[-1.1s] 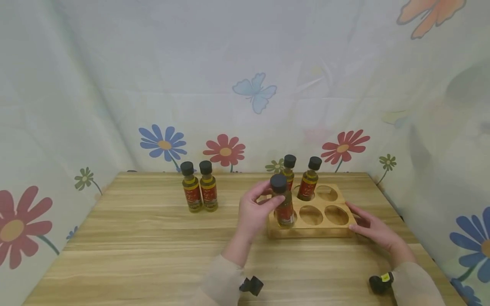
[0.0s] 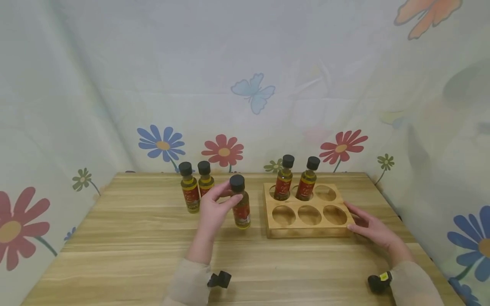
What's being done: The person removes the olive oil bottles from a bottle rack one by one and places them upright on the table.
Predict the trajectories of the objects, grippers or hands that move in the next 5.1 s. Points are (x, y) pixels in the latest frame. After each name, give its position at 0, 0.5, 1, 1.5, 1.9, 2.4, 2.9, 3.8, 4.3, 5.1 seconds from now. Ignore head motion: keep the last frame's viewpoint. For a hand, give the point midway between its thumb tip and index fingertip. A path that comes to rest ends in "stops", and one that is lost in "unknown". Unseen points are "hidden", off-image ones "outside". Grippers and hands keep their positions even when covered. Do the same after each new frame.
olive oil bottle with red label and black cap: (240, 204) (221, 206) (207, 205) (193, 203) (187, 204) (195, 202) (201, 202) stops
left hand: (235, 187) (217, 188) (201, 188) (188, 186) (183, 186) (189, 185) (195, 184) (196, 185) (188, 184) (191, 202)

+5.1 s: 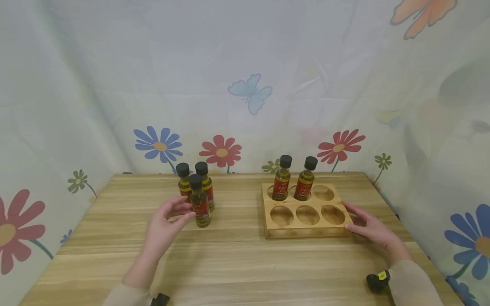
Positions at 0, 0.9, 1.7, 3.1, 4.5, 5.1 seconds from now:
left hand: (188, 203) (233, 209) (258, 194) (277, 159) (277, 160) (274, 157)

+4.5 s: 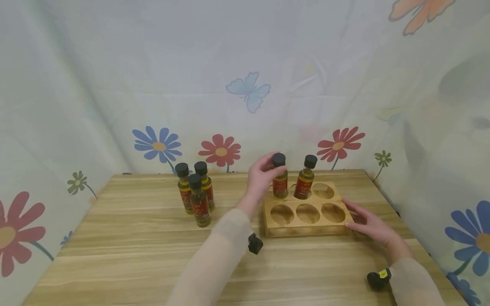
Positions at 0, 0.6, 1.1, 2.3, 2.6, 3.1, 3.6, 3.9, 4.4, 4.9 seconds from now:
olive oil bottle with red label and black cap: (280, 178) (275, 178) (265, 193) (230, 215) (220, 218) (210, 222) (189, 220) (178, 218) (175, 208) (177, 205)
left hand: (276, 159) (273, 156) (263, 169) (227, 191) (217, 194) (206, 198) (183, 197) (171, 195) (168, 187) (171, 183)

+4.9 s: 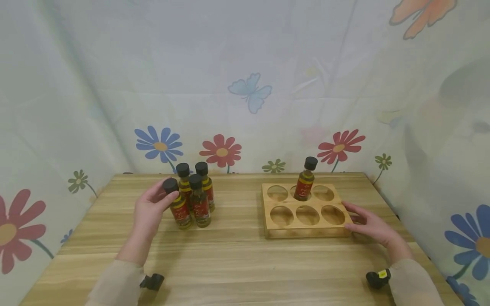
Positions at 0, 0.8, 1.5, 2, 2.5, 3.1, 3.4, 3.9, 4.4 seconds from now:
left hand: (172, 183) (176, 181) (165, 181) (173, 181) (202, 187) (235, 193) (251, 196) (269, 195) (283, 185)

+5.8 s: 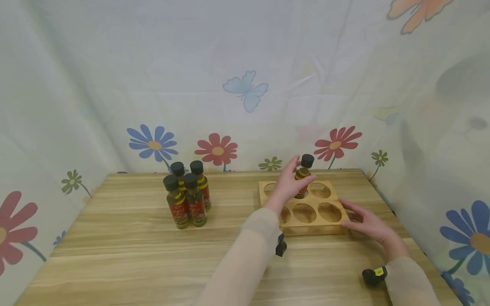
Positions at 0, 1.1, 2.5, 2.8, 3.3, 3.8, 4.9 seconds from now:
olive oil bottle with red label and black cap: (302, 178) (304, 182) (289, 180) (284, 186) (274, 194) (249, 199) (197, 225)
left hand: (300, 163) (304, 171) (280, 160) (275, 165) (263, 173) (237, 178) (187, 204)

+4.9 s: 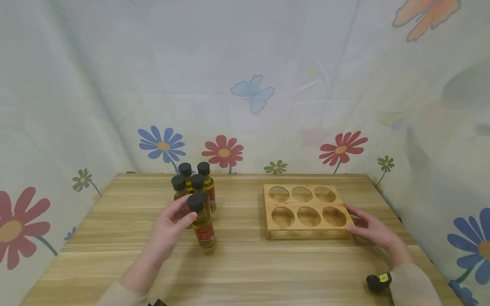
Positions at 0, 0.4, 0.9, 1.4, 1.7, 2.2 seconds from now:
olive oil bottle with red label and black cap: (203, 225) (189, 224) (187, 220) stops
left hand: (193, 203) (179, 202) (177, 200) (179, 199) stops

